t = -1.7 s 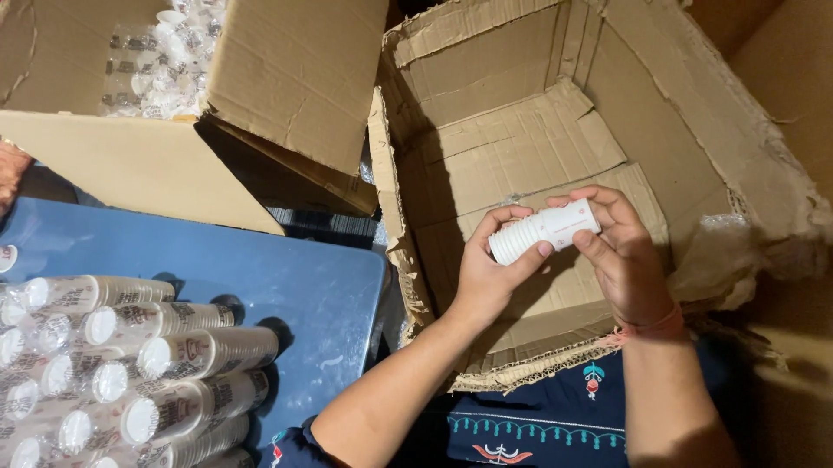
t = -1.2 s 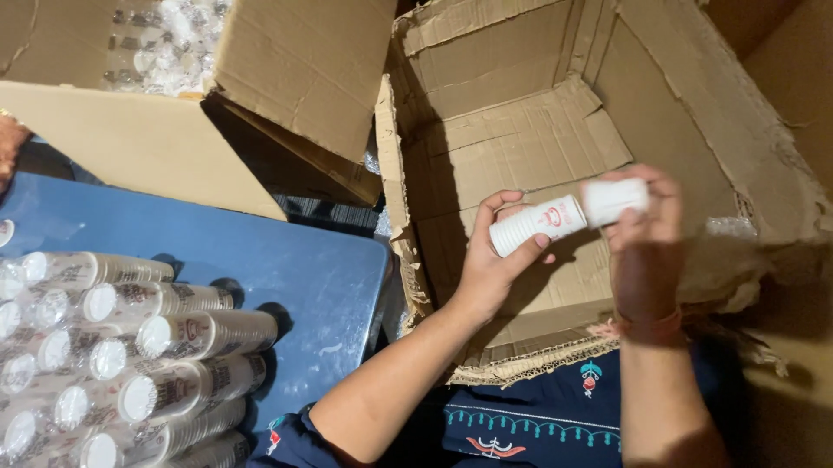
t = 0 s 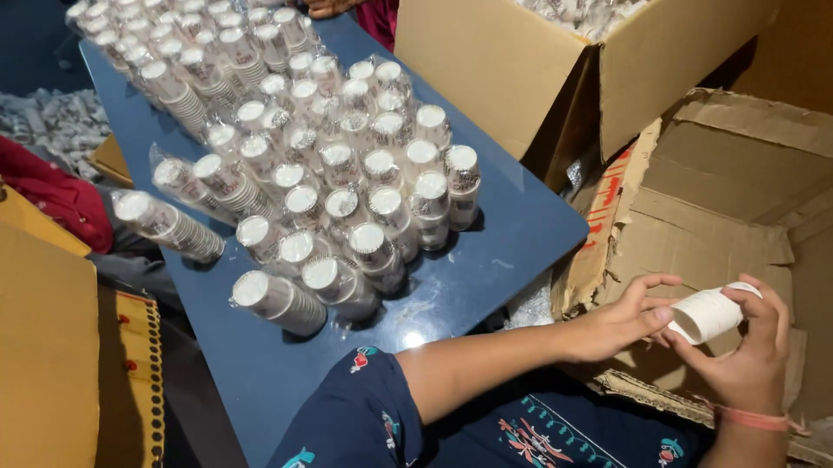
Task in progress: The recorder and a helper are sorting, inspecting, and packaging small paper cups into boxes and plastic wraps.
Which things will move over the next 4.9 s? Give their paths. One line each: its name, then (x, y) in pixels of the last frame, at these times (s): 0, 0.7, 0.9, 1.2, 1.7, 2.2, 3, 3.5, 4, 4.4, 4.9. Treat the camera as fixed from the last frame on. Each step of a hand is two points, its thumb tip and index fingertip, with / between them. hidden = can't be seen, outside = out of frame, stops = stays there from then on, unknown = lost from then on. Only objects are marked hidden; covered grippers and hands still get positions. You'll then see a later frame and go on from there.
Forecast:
stack of white paper cups: (709, 313) (711, 319) (728, 321) (701, 317) (687, 307) (697, 328) (705, 341) (702, 342) (704, 346) (721, 348) (715, 346)
left hand: (668, 320)/(675, 287) (668, 341)/(668, 291) (664, 342)/(662, 293) (671, 356)/(666, 287) (662, 342)/(660, 286) (662, 343)/(662, 294) (665, 358)/(671, 306) (667, 361)/(673, 312) (671, 365)/(676, 312) (672, 361)/(673, 308) (673, 351)/(691, 297)
right hand: (677, 338)/(735, 297) (671, 340)/(768, 329) (670, 343)/(775, 331) (659, 337)/(772, 328) (652, 332)/(738, 314) (716, 356)/(760, 327) (714, 378)/(750, 339) (691, 370)/(723, 335) (688, 371)/(723, 334) (700, 372)/(741, 337) (676, 364)/(736, 317)

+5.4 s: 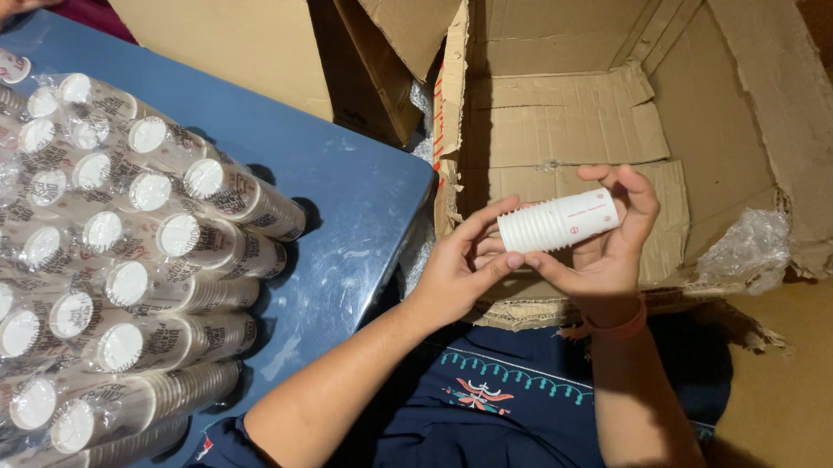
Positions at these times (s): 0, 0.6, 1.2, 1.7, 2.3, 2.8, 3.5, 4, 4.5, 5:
stack of white paper cups: (557, 222) (559, 228) (582, 226) (557, 233) (547, 235) (547, 238) (556, 235) (547, 241) (539, 237) (520, 240)
left hand: (519, 261)/(512, 197) (520, 261)/(511, 200) (520, 266)/(520, 216) (521, 270)/(522, 215) (521, 273)/(522, 219) (520, 273)/(517, 217) (521, 274)/(512, 221) stops
right hand: (530, 259)/(617, 177) (522, 267)/(618, 184) (551, 266)/(654, 185) (531, 270)/(598, 213) (535, 271)/(582, 217) (537, 268)/(568, 221) (550, 264)/(571, 226) (573, 262)/(567, 231) (594, 246)/(587, 222) (545, 259)/(540, 231)

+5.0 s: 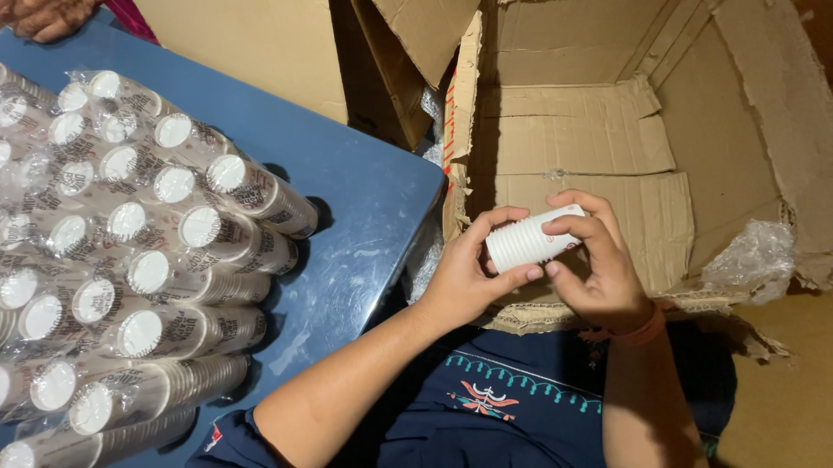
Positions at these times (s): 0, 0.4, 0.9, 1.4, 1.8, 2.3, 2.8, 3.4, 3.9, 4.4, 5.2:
stack of white paper cups: (534, 238) (531, 245) (531, 243) (533, 242) (540, 249) (535, 248) (538, 256) (536, 260) (536, 257) (533, 266) (533, 257)
small white paper cup: hidden hidden (639, 203) (518, 133) stops
small white paper cup: hidden hidden hidden hidden hidden hidden hidden (599, 250) (607, 181) (607, 181) hidden
small white paper cup: hidden hidden hidden hidden hidden hidden hidden hidden hidden (593, 267) (520, 227)
left hand: (538, 275)/(524, 218) (538, 272)/(523, 221) (538, 271)/(523, 221) (538, 270)/(524, 219) (543, 277)/(530, 228) (545, 275)/(531, 226) (547, 282)/(535, 231) (546, 286)/(535, 239) (546, 282)/(533, 232) (545, 285)/(528, 218) (540, 271)/(528, 218)
right hand: (557, 257)/(553, 229) (546, 273)/(548, 224) (632, 227)/(653, 196) (609, 220)/(622, 175) (570, 273)/(570, 236) (615, 224)/(624, 195) (559, 282)/(550, 246) (610, 237)/(601, 222) (575, 256)/(569, 202) (587, 279)/(575, 249) (548, 290)/(538, 235)

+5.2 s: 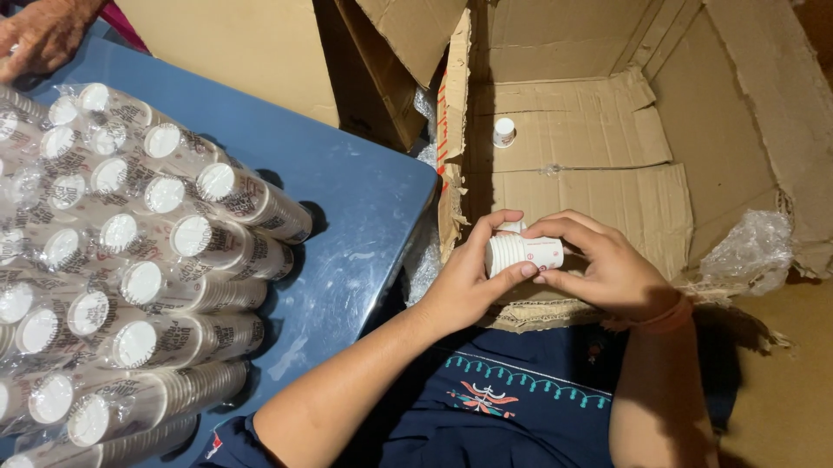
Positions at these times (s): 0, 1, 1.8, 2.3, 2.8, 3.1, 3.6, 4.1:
stack of white paper cups: (525, 255) (526, 260) (524, 253) (516, 253) (516, 238) (523, 246) (510, 242) (512, 246)
small white paper cup: hidden hidden hidden (564, 244) (543, 174) (543, 174) hidden hidden
left hand: (531, 268)/(518, 216) (500, 237)/(513, 223) (523, 253)/(516, 226) (522, 257)/(512, 236) (514, 247)/(503, 220) (524, 257)/(508, 227) (515, 247)/(496, 208) (521, 254)/(512, 221)
right hand: (542, 287)/(528, 232) (539, 290)/(533, 248) (541, 278)/(538, 236) (558, 274)/(557, 230) (596, 209)/(601, 184) (546, 291)/(538, 211) (592, 218)/(591, 186) (563, 258)/(548, 226)

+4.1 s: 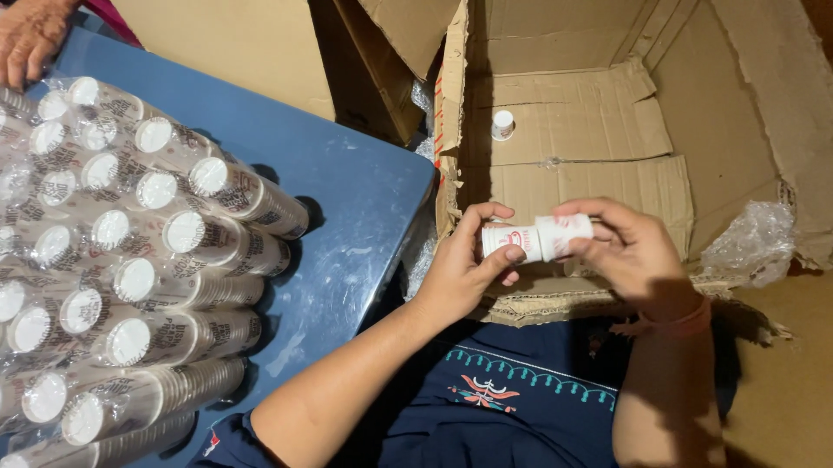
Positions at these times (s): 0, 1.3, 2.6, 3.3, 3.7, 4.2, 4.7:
stack of white paper cups: (510, 243) (510, 248) (534, 241) (545, 247) (543, 240) (510, 234) (509, 243)
small white paper cup: (564, 235) (585, 77) stops
left hand: (519, 251)/(510, 218) (519, 251)/(511, 223) (522, 253)/(507, 209) (519, 259)/(508, 216) (511, 257)/(506, 213) (517, 254)/(509, 213) (516, 260)/(496, 243)
right hand: (562, 255)/(547, 222) (535, 260)/(535, 200) (541, 262)/(535, 227) (534, 264)/(541, 237) (537, 262)/(544, 222) (539, 259)/(528, 196) (554, 262)/(551, 214)

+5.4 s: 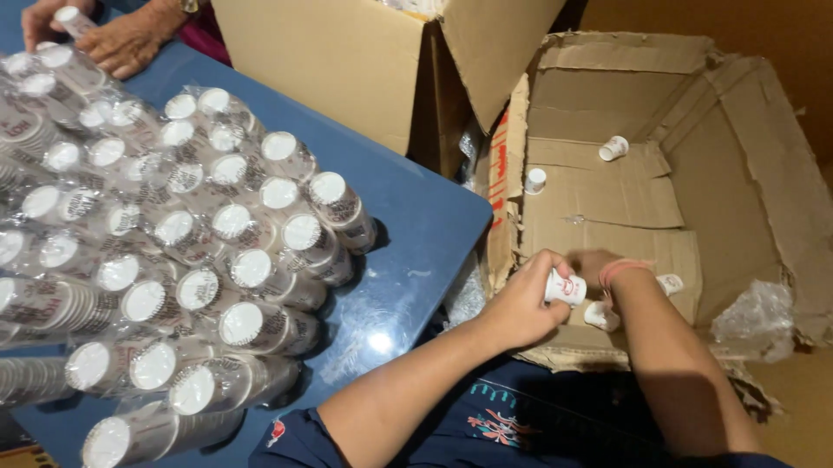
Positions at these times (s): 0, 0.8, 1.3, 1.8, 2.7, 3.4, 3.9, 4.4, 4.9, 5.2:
stack of white paper cups: (565, 287) (562, 271) (563, 272) (573, 272) (578, 268) (582, 281) (571, 276) (574, 281) (576, 272) (581, 266)
small white paper cup: hidden (597, 263) (583, 276) hidden hidden hidden hidden hidden hidden hidden
left hand: (560, 301)/(560, 269) (564, 283)/(555, 245) (563, 291)/(559, 251) (579, 295)/(563, 248) (578, 283)/(564, 256) (584, 305)/(567, 265) (583, 300)/(559, 253) (587, 302)/(564, 258) (584, 296)/(564, 258) (578, 284)/(559, 252)
right hand: (562, 277)/(557, 261) (588, 277)/(607, 243) (581, 286)/(572, 244) (582, 288)/(588, 244) (592, 293)/(591, 269) (581, 311)/(574, 293) (579, 295)/(574, 245) (578, 299)/(584, 263) (587, 284)/(592, 251) (590, 283)/(599, 248)

